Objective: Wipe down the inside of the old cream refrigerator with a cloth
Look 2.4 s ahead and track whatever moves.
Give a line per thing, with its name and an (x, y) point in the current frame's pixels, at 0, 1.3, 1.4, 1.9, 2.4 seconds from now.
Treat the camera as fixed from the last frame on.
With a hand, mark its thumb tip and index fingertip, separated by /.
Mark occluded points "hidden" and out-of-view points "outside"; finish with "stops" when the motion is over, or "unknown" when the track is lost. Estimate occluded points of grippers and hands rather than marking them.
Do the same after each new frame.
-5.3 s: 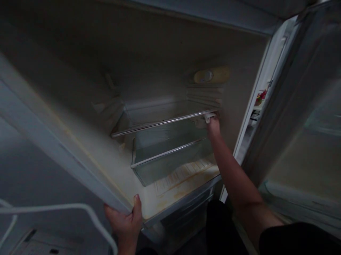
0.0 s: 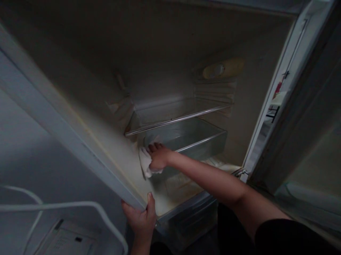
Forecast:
white cleaning cloth: (147, 162) (160, 191) (163, 202) (224, 163) (208, 170)
right hand: (150, 164)/(147, 149) (151, 204)/(151, 201) (161, 207)/(156, 199) (228, 167)/(225, 161) (214, 182)/(207, 165)

